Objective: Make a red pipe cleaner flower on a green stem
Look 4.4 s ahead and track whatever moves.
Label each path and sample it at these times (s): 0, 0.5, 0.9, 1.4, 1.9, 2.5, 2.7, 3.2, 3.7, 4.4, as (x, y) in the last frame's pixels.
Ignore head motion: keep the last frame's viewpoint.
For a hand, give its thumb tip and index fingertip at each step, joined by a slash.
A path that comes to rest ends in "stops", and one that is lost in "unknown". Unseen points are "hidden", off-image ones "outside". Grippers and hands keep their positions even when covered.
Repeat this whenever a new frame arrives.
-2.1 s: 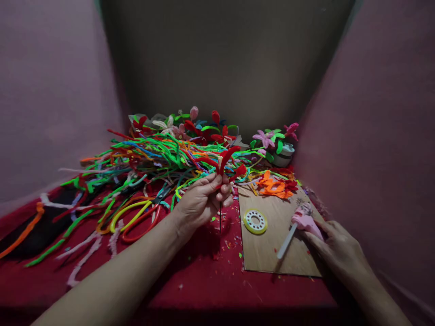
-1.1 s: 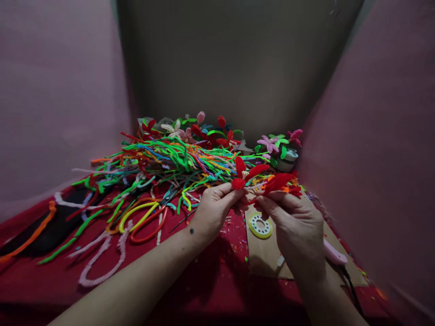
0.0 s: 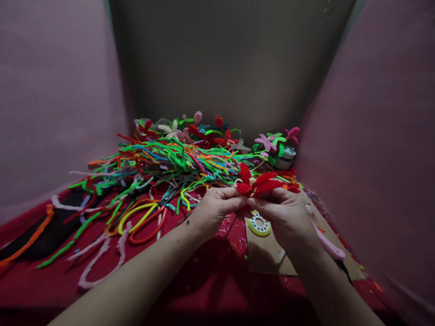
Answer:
red pipe cleaner flower on stem: (247, 186) (249, 193) (252, 201) (263, 194) (259, 190) (263, 185) (261, 186) (259, 187) (252, 186) (251, 184)
red pipe cleaner petal: (268, 187) (267, 197) (267, 206) (273, 202) hidden hidden hidden hidden hidden hidden
left hand: (250, 200)/(254, 206) (250, 209)/(252, 213) (250, 221)/(250, 224) (253, 213)/(263, 218) (255, 205)/(249, 220) (257, 206)/(258, 215) (252, 203)/(248, 219) (250, 209)/(251, 208) (242, 204)/(248, 203) (245, 202)/(247, 204)
right hand: (248, 201)/(252, 196) (246, 207)/(248, 199) (243, 220)/(248, 211) (249, 207)/(257, 205) (249, 204)/(248, 208) (254, 195)/(254, 198) (253, 198)/(256, 192) (252, 196)/(252, 189) (247, 199)/(247, 191) (254, 196)/(254, 209)

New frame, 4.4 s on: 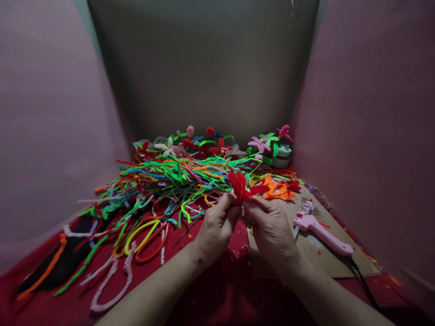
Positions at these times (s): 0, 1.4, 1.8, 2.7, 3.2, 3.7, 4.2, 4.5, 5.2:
red pipe cleaner flower on stem: (241, 190) (244, 193) (244, 194) (243, 186) (248, 192) (246, 189) (230, 176) (228, 176) (221, 174)
left hand: (238, 209)/(241, 211) (245, 210)/(242, 217) (242, 213)/(245, 212) (241, 207)/(247, 210) (242, 210)/(246, 219) (241, 206)/(251, 210) (230, 195)/(235, 198) (228, 193)/(232, 198) (225, 189)/(226, 195)
right hand: (244, 202)/(245, 216) (241, 208)/(242, 207) (239, 209)/(240, 200) (262, 184)/(271, 208) (271, 176)/(266, 191) (258, 179)/(259, 184) (273, 163)/(270, 163) (266, 177)/(260, 179) (270, 167)/(266, 168)

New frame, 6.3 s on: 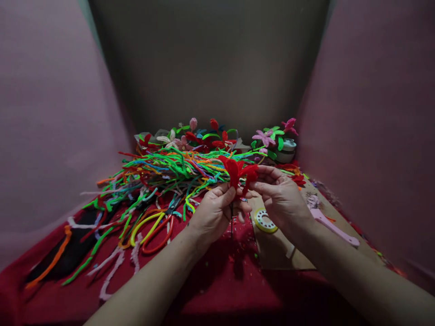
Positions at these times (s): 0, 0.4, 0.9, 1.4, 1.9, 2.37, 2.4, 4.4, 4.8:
red pipe cleaner flower on stem: (234, 173) (241, 175) (242, 175) (233, 168) (220, 162) (213, 162) (214, 162) (218, 163) (218, 162)
pink hot glue gun: (325, 222) (325, 222) (325, 222) (314, 216) (334, 193) (284, 183) stops
red pipe cleaner petal: (249, 176) (249, 182) (253, 188) (256, 185) (243, 177) (231, 174) (230, 175) stops
left hand: (240, 189)/(243, 192) (244, 192)/(245, 197) (245, 194)/(247, 198) (237, 190)/(235, 195) (227, 182)/(226, 188) (218, 178)/(219, 184) (219, 178)/(219, 184) (223, 181)/(224, 187) (223, 180)/(225, 187)
right hand: (253, 184)/(260, 170) (250, 190)/(248, 182) (263, 193)/(253, 185) (321, 225)/(318, 212) (329, 205)/(321, 205) (282, 196)/(279, 205) (281, 196)/(279, 207) (278, 197)/(276, 202) (281, 199)/(279, 204)

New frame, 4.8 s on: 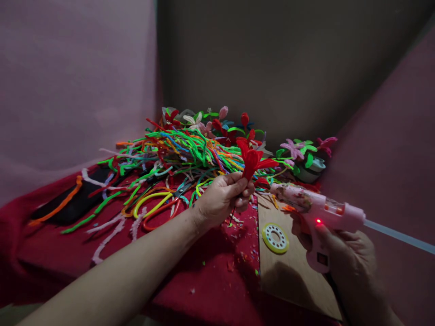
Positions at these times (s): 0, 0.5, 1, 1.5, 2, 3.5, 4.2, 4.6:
red pipe cleaner flower on stem: (251, 160) (251, 159) (252, 160) (256, 162) (266, 169) (271, 179) (277, 183) (275, 183)
pink hot glue gun: (319, 211) (321, 215) (330, 243) (332, 243) (355, 264) stops
red pipe cleaner petal: (262, 182) (263, 182) (266, 181) (273, 184) (286, 193) (341, 219) (342, 205) (312, 197)
left hand: (252, 181)/(250, 189) (251, 180)/(251, 188) (253, 180)/(249, 188) (257, 185)/(253, 192) (267, 194)/(265, 203) (269, 200)/(268, 206) (274, 203)/(269, 206) (272, 201)/(269, 204)
right hand: (310, 223)/(304, 227) (310, 229)/(304, 231) (330, 253)/(332, 242) (327, 239)/(320, 230) (273, 201)/(270, 199) (293, 209)/(301, 195) (306, 202)/(311, 190) (286, 201)/(285, 205)

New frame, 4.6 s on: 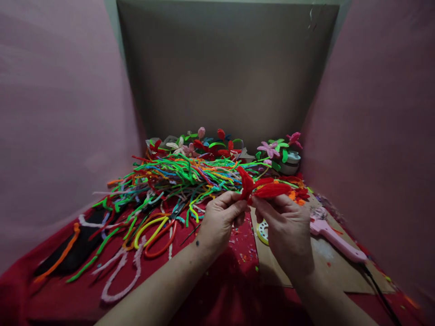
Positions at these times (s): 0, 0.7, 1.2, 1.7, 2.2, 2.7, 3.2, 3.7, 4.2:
red pipe cleaner flower on stem: (247, 186) (251, 187) (253, 189) (257, 195) (254, 200) (235, 224) (240, 215) (257, 195) (256, 196)
red pipe cleaner petal: (272, 190) (269, 191) (272, 194) (270, 204) hidden hidden hidden hidden hidden
left hand: (247, 201)/(247, 204) (251, 204)/(250, 206) (251, 208)/(249, 211) (255, 209)/(253, 213) (240, 191)/(242, 187) (253, 196)/(249, 209) (260, 183)/(258, 195) (247, 192)/(249, 201) (250, 186)/(243, 196)
right hand: (255, 198)/(255, 201) (253, 197)/(254, 200) (250, 199)/(254, 203) (253, 203)/(248, 212) (257, 206)/(252, 214) (247, 222)/(234, 224) (249, 223)/(235, 221) (260, 206)/(252, 204) (260, 208)/(253, 214)

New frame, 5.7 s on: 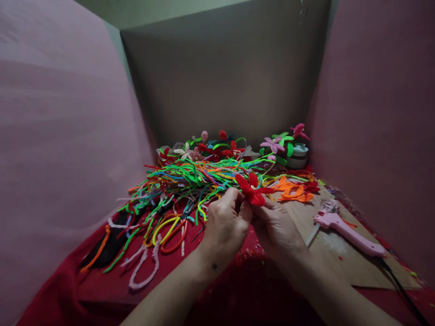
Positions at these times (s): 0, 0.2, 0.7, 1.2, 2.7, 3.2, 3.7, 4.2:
red pipe cleaner flower on stem: (252, 190) (253, 190) (249, 192) (248, 190) (243, 199) (242, 205) (241, 199) (239, 199)
left hand: (250, 202)/(251, 204) (252, 199)/(248, 199) (252, 205)/(251, 213) (249, 204)/(253, 209) (242, 217)/(248, 228) (239, 225)/(250, 237) (241, 216)/(244, 227) (247, 212)/(243, 226)
right hand: (251, 202)/(249, 196) (251, 200)/(249, 199) (250, 204)/(247, 204) (247, 204)/(241, 196) (259, 202)/(256, 203) (260, 203)/(261, 206) (259, 210)/(258, 200) (247, 202)/(248, 204)

